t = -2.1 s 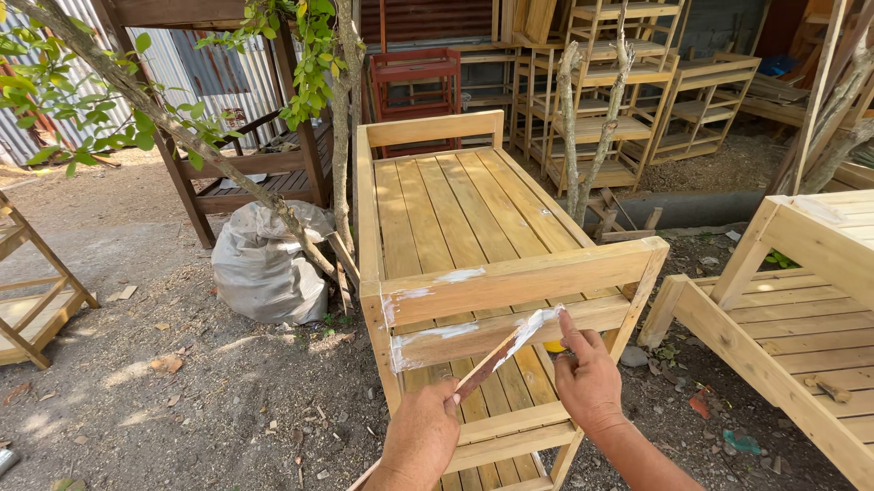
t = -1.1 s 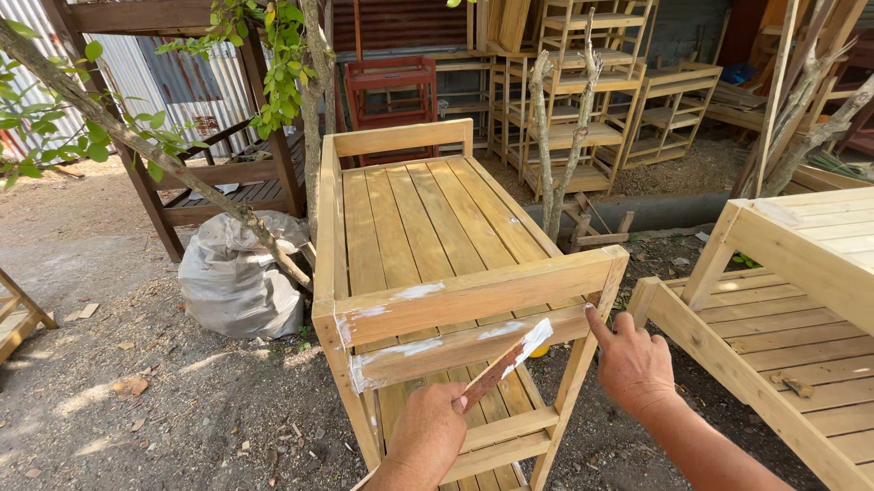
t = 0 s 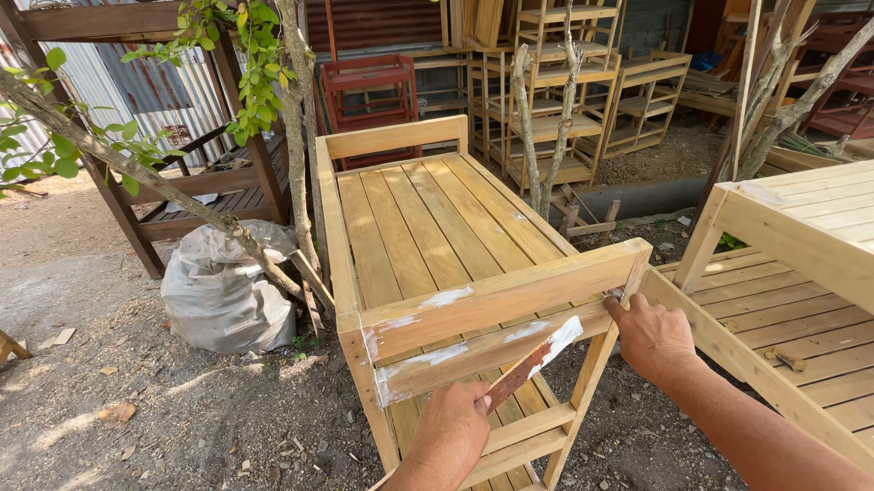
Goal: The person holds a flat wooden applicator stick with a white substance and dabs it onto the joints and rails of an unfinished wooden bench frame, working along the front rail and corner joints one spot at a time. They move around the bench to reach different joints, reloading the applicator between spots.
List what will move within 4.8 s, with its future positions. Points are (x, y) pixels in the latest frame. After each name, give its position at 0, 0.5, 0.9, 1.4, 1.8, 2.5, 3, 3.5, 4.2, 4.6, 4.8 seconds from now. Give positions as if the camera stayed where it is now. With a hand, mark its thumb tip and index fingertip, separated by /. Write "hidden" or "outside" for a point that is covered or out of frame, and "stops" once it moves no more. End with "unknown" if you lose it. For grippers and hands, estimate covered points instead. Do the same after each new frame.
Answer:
long flat wooden applicator stick: (483, 402) (496, 386) (499, 380) (497, 382) (495, 387) (494, 391) (504, 390) (508, 392) (506, 394) (511, 400) (509, 403)
left hand: (487, 397)/(493, 401) (499, 387)/(503, 386) (500, 388)/(501, 373) (497, 390)/(498, 377) (495, 395)/(496, 385) (492, 400)/(497, 386) (502, 397)/(507, 385) (506, 398)/(508, 391) (507, 392)/(510, 389) (515, 394)/(520, 398) (511, 396)/(518, 402)
right hand: (633, 327)/(610, 289) (616, 325)/(592, 297) (595, 352)/(558, 317) (605, 333)/(577, 299) (611, 336)/(584, 299) (614, 328)/(591, 296) (612, 340)/(594, 304) (620, 354)/(594, 309) (604, 346)/(578, 309) (594, 366)/(557, 328) (599, 360)/(564, 323)

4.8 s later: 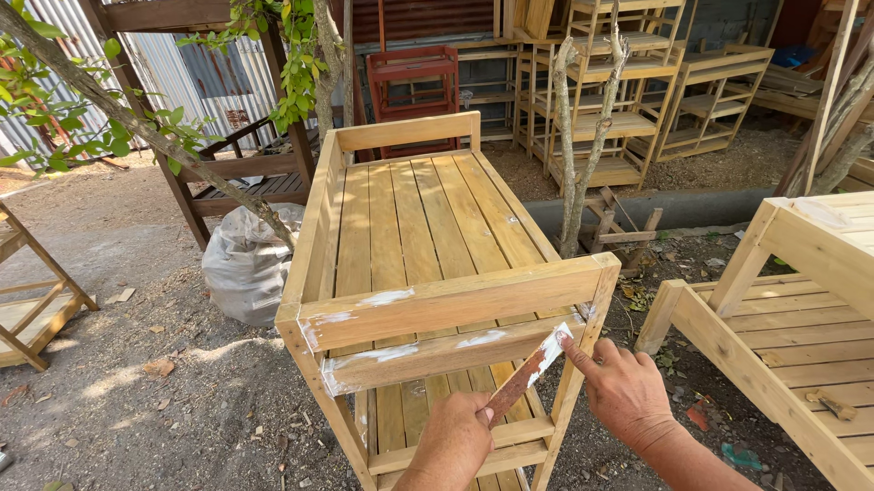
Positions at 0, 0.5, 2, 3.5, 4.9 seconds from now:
left hand: (489, 406)/(498, 412) (480, 408)/(488, 419) (472, 411)/(478, 419) (484, 408)/(490, 407) (487, 409)/(494, 411)
right hand: (595, 379)/(562, 335) (614, 364)/(582, 308) (593, 362)/(593, 319) (586, 393)/(585, 331) (561, 389)/(548, 355)

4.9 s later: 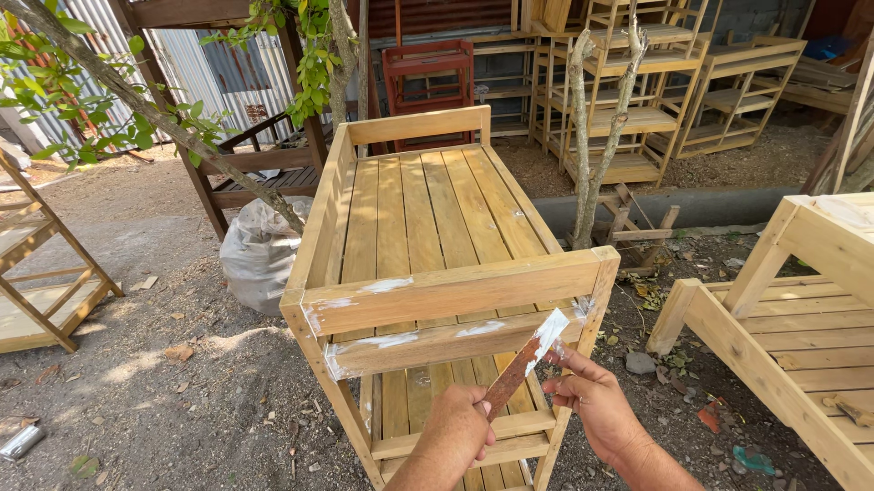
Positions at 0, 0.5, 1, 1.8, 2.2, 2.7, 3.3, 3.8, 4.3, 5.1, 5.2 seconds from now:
left hand: (486, 401)/(494, 404) (485, 400)/(493, 404) (486, 403)/(493, 413) (478, 389)/(485, 399) (475, 386)/(482, 400) (473, 388)/(481, 397) (475, 388)/(482, 398) (477, 388)/(484, 401) (481, 391)/(488, 405) stops
right hand: (562, 384)/(551, 351) (586, 381)/(574, 324) (581, 394)/(558, 336) (581, 397)/(562, 366) (588, 378)/(594, 334) (592, 388)/(593, 332) (595, 381)/(597, 333) (582, 385)/(596, 327) (589, 381)/(582, 329) (564, 402)/(537, 356) (564, 401)/(535, 356)

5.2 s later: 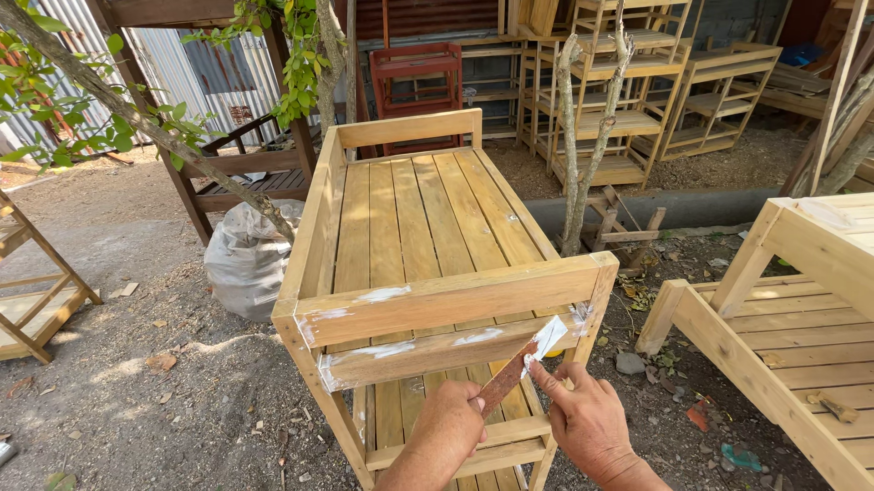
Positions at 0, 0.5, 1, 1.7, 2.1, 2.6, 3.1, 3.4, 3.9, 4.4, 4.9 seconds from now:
long flat wooden applicator stick: (481, 401) (485, 393) (480, 405) (472, 405) (473, 407) (484, 410) (482, 413) (477, 410) (460, 407) stops
left hand: (482, 399)/(488, 404) (484, 392)/(490, 398) (479, 401)/(485, 411) (474, 400)/(479, 418) (475, 404)/(480, 419) (488, 417)/(491, 415) (490, 423)/(491, 403) (486, 422)/(489, 403) (473, 421)/(477, 398) (471, 427)/(477, 398) (467, 427)/(478, 397)
right hand: (558, 405)/(529, 361) (565, 387)/(534, 344) (586, 382)/(572, 340) (585, 402)/(578, 346) (563, 398)/(584, 341) (560, 394)/(548, 362) (582, 386)/(563, 357) (586, 387)/(567, 354) (599, 390)/(590, 343) (602, 407)/(559, 366) (607, 403)/(566, 358)

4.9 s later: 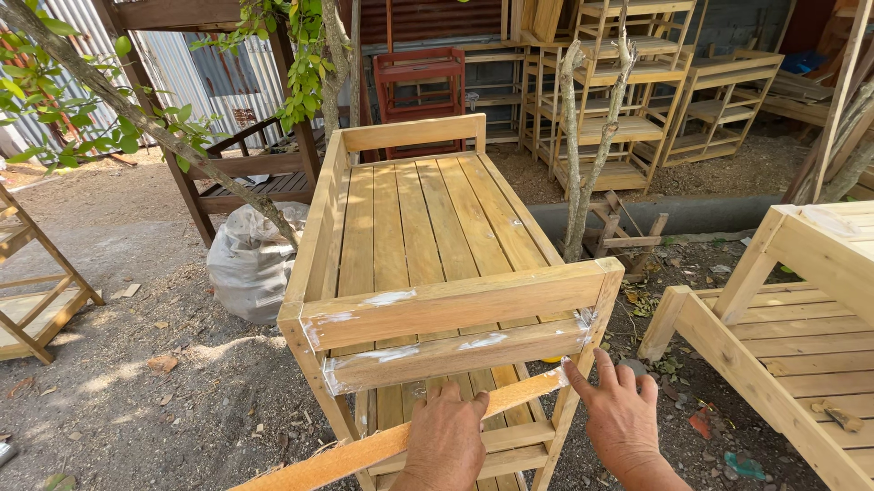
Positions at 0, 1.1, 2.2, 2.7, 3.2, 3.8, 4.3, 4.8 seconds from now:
long flat wooden applicator stick: (460, 412) (453, 408) (448, 402) (440, 404) (445, 402) (442, 407) (449, 410) (454, 411)
left hand: (470, 432)/(481, 401) (466, 422)/(470, 398) (458, 417)/(461, 394) (452, 421)/(454, 397) (457, 417)/(459, 394) (454, 422)/(457, 400) (459, 424)/(464, 401) (469, 426)/(472, 401)
right hand: (609, 409)/(568, 363) (569, 401)/(576, 349) (564, 388)/(591, 337) (553, 396)/(613, 347) (558, 387)/(609, 343) (549, 392)/(602, 350) (554, 392)/(589, 356) (571, 397)/(595, 358)

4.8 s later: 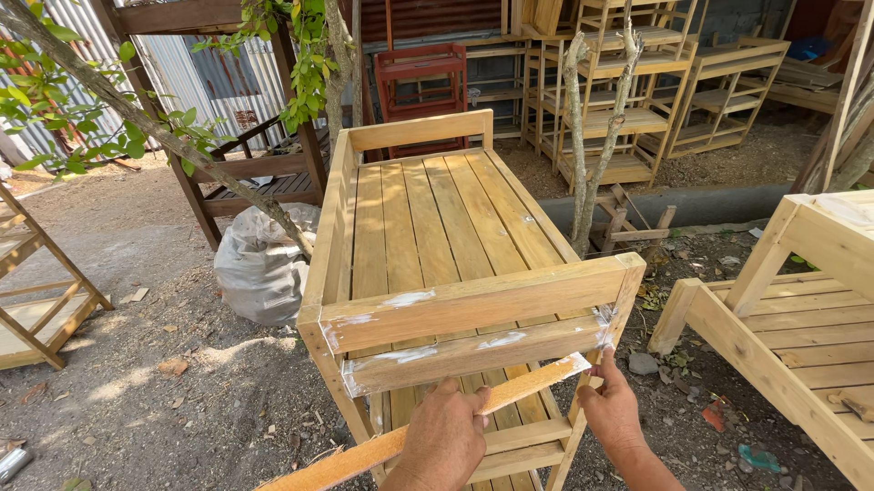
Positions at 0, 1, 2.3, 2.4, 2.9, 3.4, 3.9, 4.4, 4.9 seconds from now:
right hand: (584, 391)/(607, 352) (611, 355)/(597, 353) (594, 392)/(588, 364) (592, 393)/(592, 354) (606, 404)/(602, 355) (606, 403)/(600, 348) (608, 396)/(601, 347) (596, 374)/(592, 361) (604, 363)/(598, 356)

